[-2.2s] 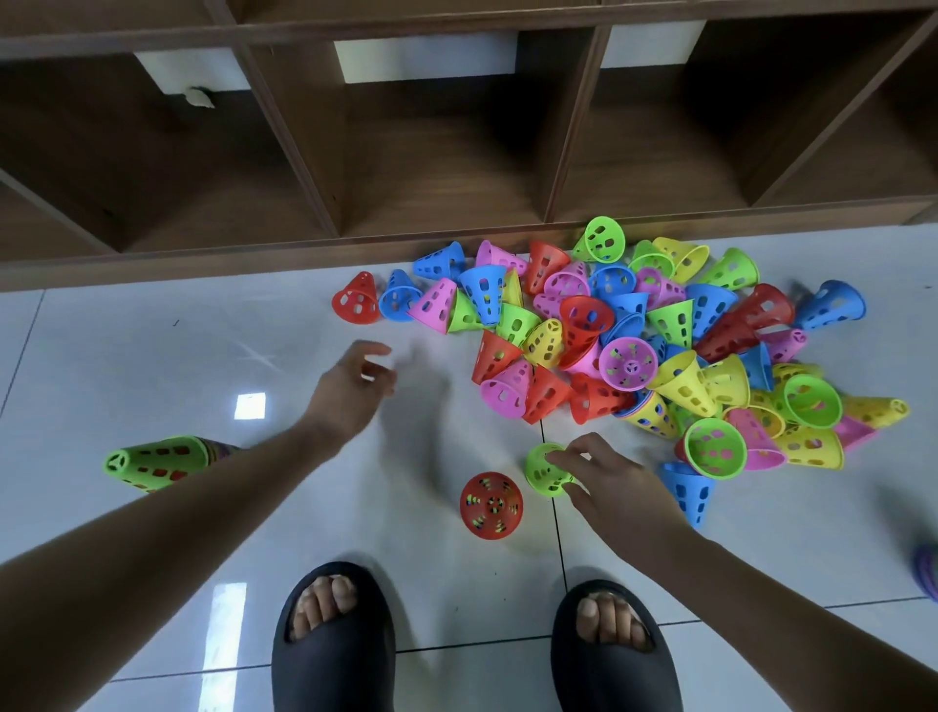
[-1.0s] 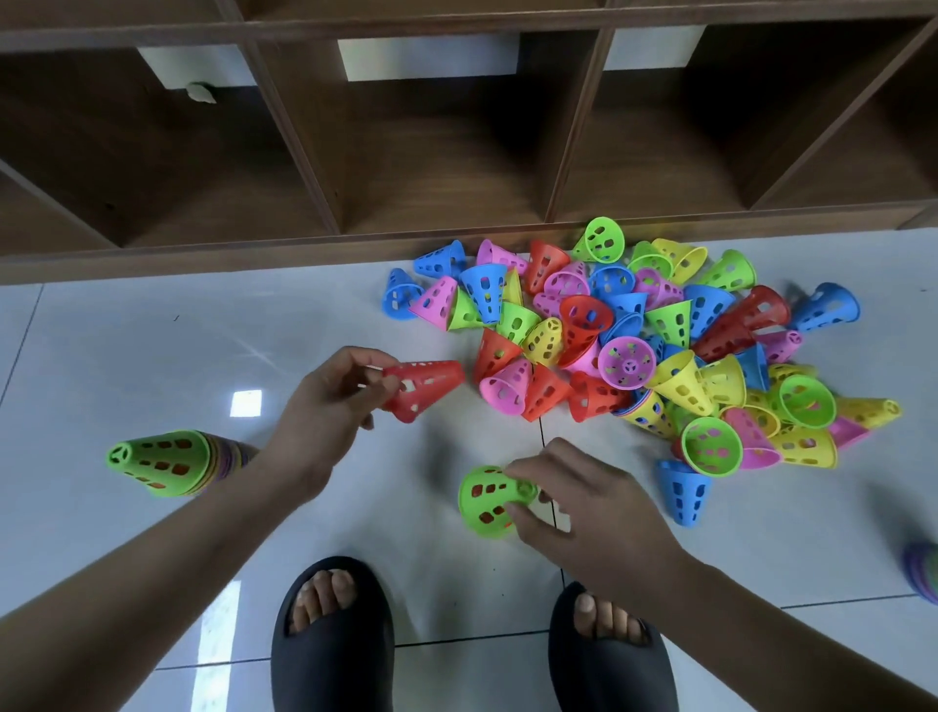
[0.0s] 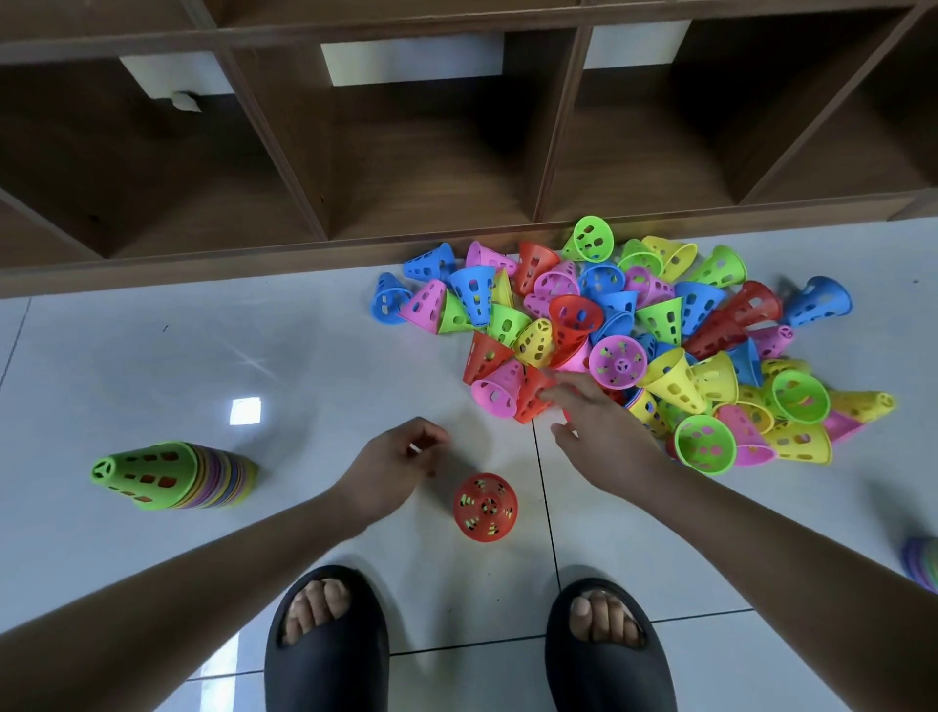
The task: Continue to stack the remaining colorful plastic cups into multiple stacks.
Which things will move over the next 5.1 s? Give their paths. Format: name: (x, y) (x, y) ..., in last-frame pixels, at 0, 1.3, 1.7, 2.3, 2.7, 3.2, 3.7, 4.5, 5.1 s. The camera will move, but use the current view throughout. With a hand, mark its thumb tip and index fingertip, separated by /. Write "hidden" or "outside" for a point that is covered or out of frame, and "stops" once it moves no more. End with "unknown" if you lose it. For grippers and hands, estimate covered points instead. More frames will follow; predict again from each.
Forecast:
red plastic cup: (533, 393) (496, 441) (485, 509) (482, 526) hidden hidden hidden hidden hidden
blue plastic cup: (390, 299) (369, 367) (411, 423) (490, 481) (483, 516) (479, 516) (479, 516) (479, 516) hidden
pink plastic cup: (425, 305) (425, 305) (425, 305) (425, 305) (425, 305) (390, 399) (388, 422) (452, 414) (489, 515)
pink plastic cup: (497, 389) (497, 389) (497, 389) (497, 389) (497, 389) (497, 389) (501, 398) (496, 480) hidden
left hand: (440, 447)/(447, 447) (348, 361)/(351, 351) (381, 407)/(394, 396) (464, 449)/(477, 444) (452, 490)/(458, 488) (394, 418)/(395, 395) (385, 426)/(390, 407) (417, 410)/(430, 381) (496, 549)/(506, 501)
right hand: (557, 428)/(543, 396) (541, 438)/(536, 430) (520, 492)/(513, 476) (530, 495)/(518, 490) (523, 451)/(498, 411) (550, 448)/(526, 394) (521, 423)/(525, 414) (540, 474)/(538, 491) (566, 449)/(565, 445)

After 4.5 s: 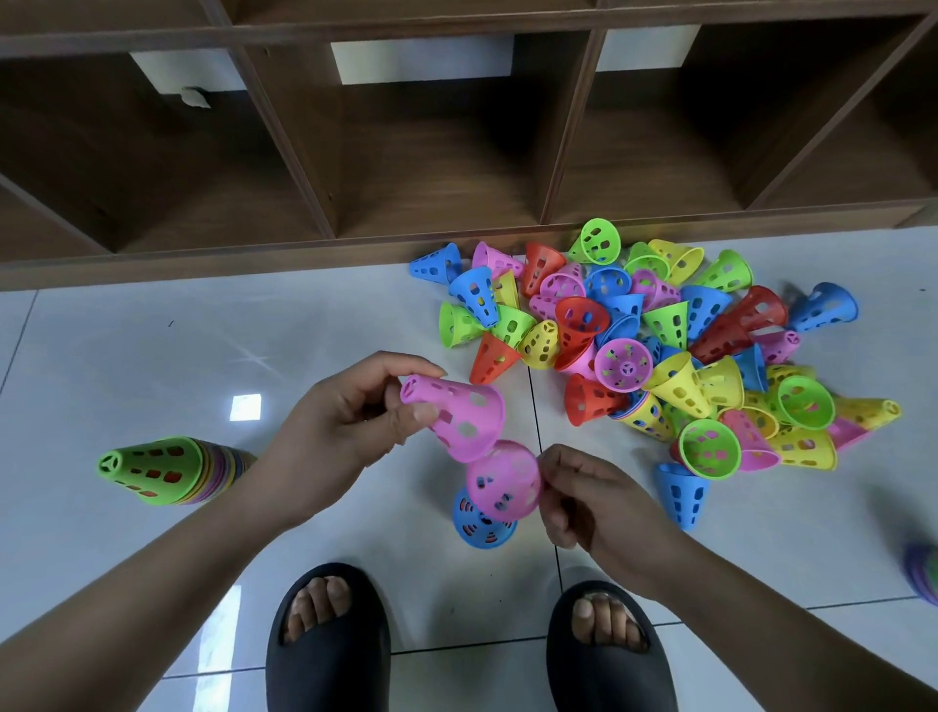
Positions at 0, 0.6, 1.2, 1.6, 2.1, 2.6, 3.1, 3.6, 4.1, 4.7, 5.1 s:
pink plastic cup: (459, 414) (493, 515) (485, 511) (485, 511) (485, 511) (485, 511) hidden hidden hidden hidden hidden
red plastic cup: (492, 360) (492, 360) (492, 360) (492, 360) (493, 375) (457, 418) (490, 424) (491, 512) stops
red plastic cup: (589, 399) (589, 399) (589, 399) (605, 404) (582, 431) (552, 446) (499, 510) hidden hidden hidden hidden
blue plastic cup: (473, 294) (473, 294) (473, 294) (473, 294) (473, 294) (473, 294) (473, 294) (473, 294) (473, 294) (478, 302) (495, 333)
blue plastic cup: hidden hidden hidden hidden hidden hidden (635, 467) (635, 467) (635, 467) (626, 489) (623, 505)
left hand: (426, 409)/(439, 380) (501, 549)/(512, 501) (490, 395)/(501, 350) (473, 395)/(490, 341) (489, 386)/(506, 349) (439, 392)/(446, 395) (451, 386)/(454, 411) (462, 478)/(466, 489) (446, 363)/(451, 357) (460, 314)/(462, 281) (472, 326)/(478, 312)
right hand: (546, 475)/(544, 492) (571, 451)/(569, 446) (616, 452)/(577, 426) (643, 457)/(608, 435) (598, 442)/(587, 432) (564, 431)/(561, 442) (526, 501)/(522, 503) (628, 476)/(627, 450) (617, 489)/(616, 460) (639, 491)/(623, 472) (637, 497)/(624, 494)

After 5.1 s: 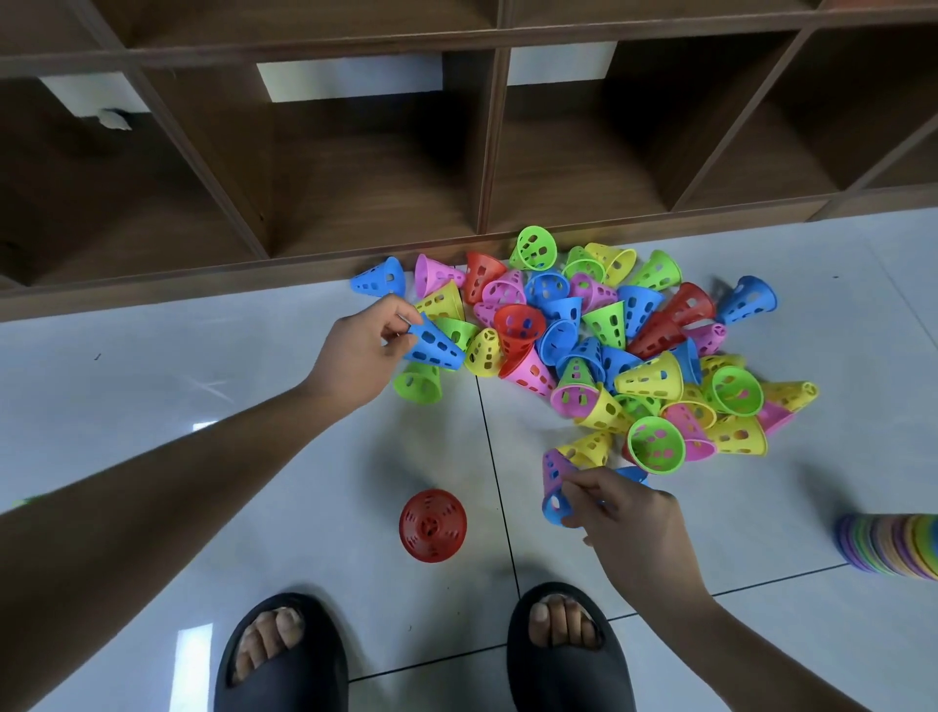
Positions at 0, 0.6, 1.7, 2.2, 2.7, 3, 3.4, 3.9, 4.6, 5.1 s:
stack of colorful cups: (432, 526) (432, 526) (432, 526) (432, 526) (432, 526) (432, 526) (432, 526) (432, 526) (399, 507) (307, 433)
blue plastic cup: (432, 345) (437, 517) hidden hidden hidden hidden hidden hidden hidden hidden
blue plastic cup: (558, 506) (523, 448) (428, 530) (428, 530) (428, 530) (428, 530) hidden hidden hidden hidden
green plastic cup: (418, 383) (418, 383) (418, 383) (423, 377) (401, 413) (390, 440) (405, 457) (427, 518) (397, 505) (300, 427)
yellow plastic cup: (588, 451) (588, 451) (588, 451) (585, 464) (513, 464) (437, 493) (428, 531) (431, 551) hidden hidden
left hand: (409, 339)/(414, 325) (401, 481)/(421, 476) (403, 465)/(408, 460) (415, 382)/(415, 354) (376, 404)/(381, 396) (356, 419)/(369, 410) (370, 413)/(397, 420) (408, 470)/(424, 479) (364, 476)/(382, 499) (270, 433)/(298, 434)
right hand: (577, 497)/(562, 495) (566, 460)/(569, 453) (522, 490)/(519, 470) (568, 482)/(578, 451) (553, 476)/(548, 471) (485, 509)/(484, 487) (469, 528)/(468, 502) (469, 527)/(473, 514) (429, 495)/(423, 494) (335, 424)/(338, 436)

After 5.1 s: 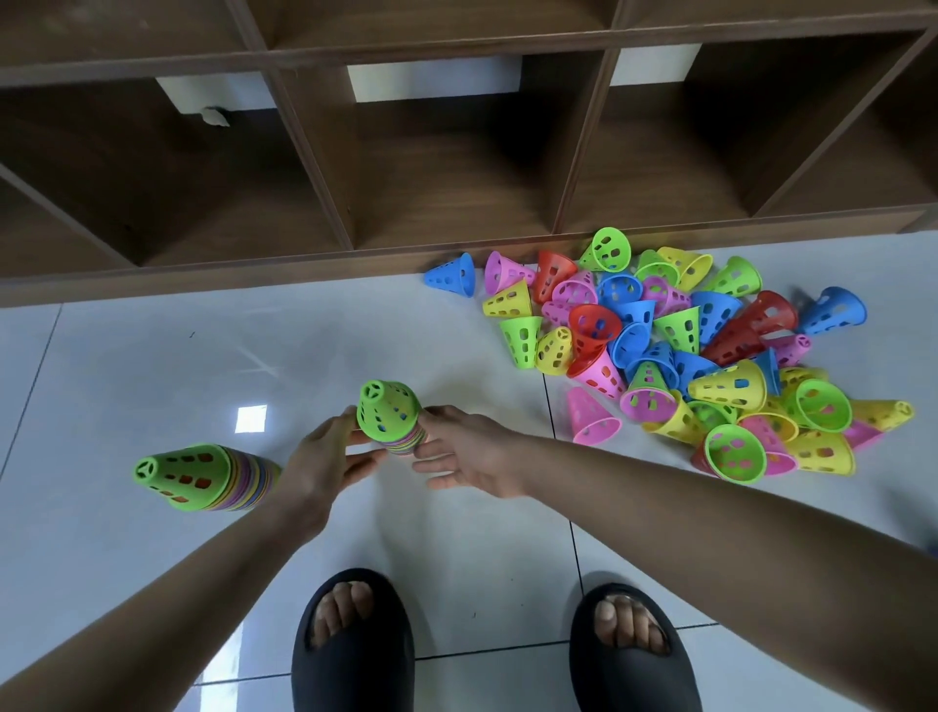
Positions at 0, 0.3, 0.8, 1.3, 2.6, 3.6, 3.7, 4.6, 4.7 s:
pink plastic cup: (591, 418) (591, 418) (591, 418) (591, 418) (584, 442) hidden hidden hidden hidden
blue plastic cup: (714, 506) (714, 506) (722, 511) (728, 515) (653, 440) (602, 445) (602, 445) hidden hidden
green plastic cup: (522, 339) (522, 339) (522, 339) (522, 339) (522, 339) (525, 346) (531, 363) (604, 437) (609, 442)
red cup with green cup nested inside: (733, 454) (733, 454) (733, 454) (733, 454) (733, 454) (679, 493) (680, 492) (675, 480) (670, 471)
left hand: (355, 414)/(379, 417) (374, 460)/(386, 461) (507, 450)/(508, 457) (590, 428)/(591, 395) (587, 458)/(594, 426) (523, 353)/(527, 325) (523, 356)/(523, 342) (578, 409)/(587, 417) (586, 414)/(595, 422)
right hand: (418, 410)/(415, 423) (459, 429)/(457, 439) (647, 468)/(642, 441) (697, 516)/(685, 475) (678, 443)/(677, 445) (686, 495)/(679, 470) (688, 492)/(683, 474) (703, 499)/(685, 486) (696, 489)/(689, 479)

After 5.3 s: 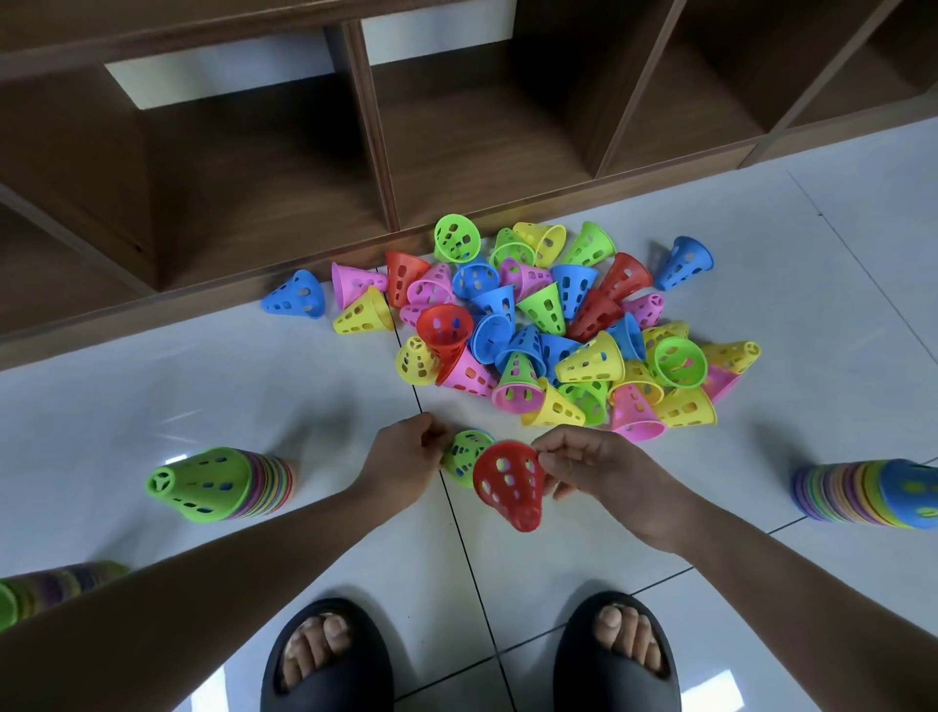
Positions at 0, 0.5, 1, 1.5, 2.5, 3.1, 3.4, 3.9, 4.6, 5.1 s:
red cup with green cup nested inside: (510, 483) (478, 453) (478, 453) (478, 453) hidden hidden hidden hidden hidden hidden
yellow plastic cup: (416, 361) (416, 361) (405, 347) (411, 387) (480, 459) (481, 453) (481, 453) (481, 453) hidden hidden
yellow plastic cup: (554, 407) (554, 407) (542, 410) (540, 454) hidden hidden hidden hidden hidden hidden
red plastic cup: (447, 366) (447, 366) (447, 366) (447, 366) (447, 366) (447, 366) (448, 376) (421, 376) (478, 453) hidden
pink plastic cup: (517, 398) (517, 398) (517, 398) (517, 398) (517, 398) (517, 398) (525, 409) (555, 410) (503, 447) (481, 453)
left hand: (444, 437)/(449, 443) (417, 394)/(415, 381) (416, 372)/(404, 326) (417, 395)/(404, 371) (480, 469)/(475, 430) (443, 419)/(436, 389) (443, 400)/(440, 371) (389, 376)/(384, 359) (461, 431)/(465, 427) (404, 394)/(408, 367)
right hand: (542, 460)/(532, 462) (530, 440)/(523, 435) (563, 442)/(541, 408) (557, 428)/(568, 434) (533, 448)/(525, 442) (536, 426)/(535, 388) (545, 420)/(535, 390) (582, 409)/(587, 414) (546, 436)/(536, 431) (578, 420)/(569, 414)

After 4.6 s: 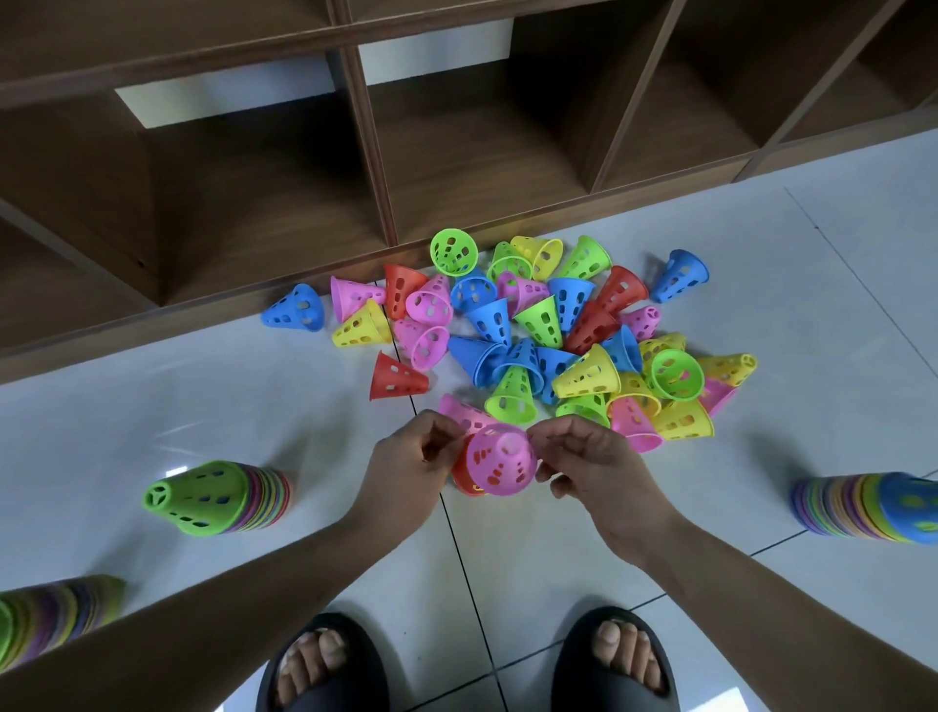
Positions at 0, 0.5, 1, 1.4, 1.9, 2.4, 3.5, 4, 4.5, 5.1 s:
pink plastic cup: (500, 460) (478, 466) (478, 466) (478, 466) hidden hidden hidden hidden hidden hidden
red plastic cup: (396, 379) (396, 379) (400, 373) (395, 402) (410, 426) (480, 450) (481, 469) (481, 469) (481, 469) hidden
yellow plastic cup: (588, 374) (588, 374) (585, 375) (569, 401) (485, 477) (500, 478) hidden hidden hidden hidden
pink plastic cup: (463, 414) (463, 414) (463, 414) (463, 414) (463, 414) (463, 414) (468, 415) (458, 416) (475, 446) hidden
pink plastic cup: (633, 424) (633, 424) (633, 424) (633, 424) (633, 424) (633, 424) (629, 426) (598, 457) (533, 416) (485, 465)
left hand: (458, 443)/(462, 440) (401, 407)/(405, 380) (387, 404)/(391, 387) (366, 404)/(372, 395) (371, 416)/(379, 409) (444, 421)/(454, 424) (449, 432)/(435, 425) (428, 421)/(424, 426) (426, 443)/(440, 450) (425, 435)/(426, 442)
right hand: (542, 449)/(532, 444) (574, 433)/(565, 427) (614, 398)/(600, 382) (599, 399)/(599, 397) (522, 469)/(525, 453) (521, 475)/(521, 466) (634, 453)/(625, 428) (621, 460)/(613, 457) (568, 442)/(559, 423) (524, 471)/(517, 455)

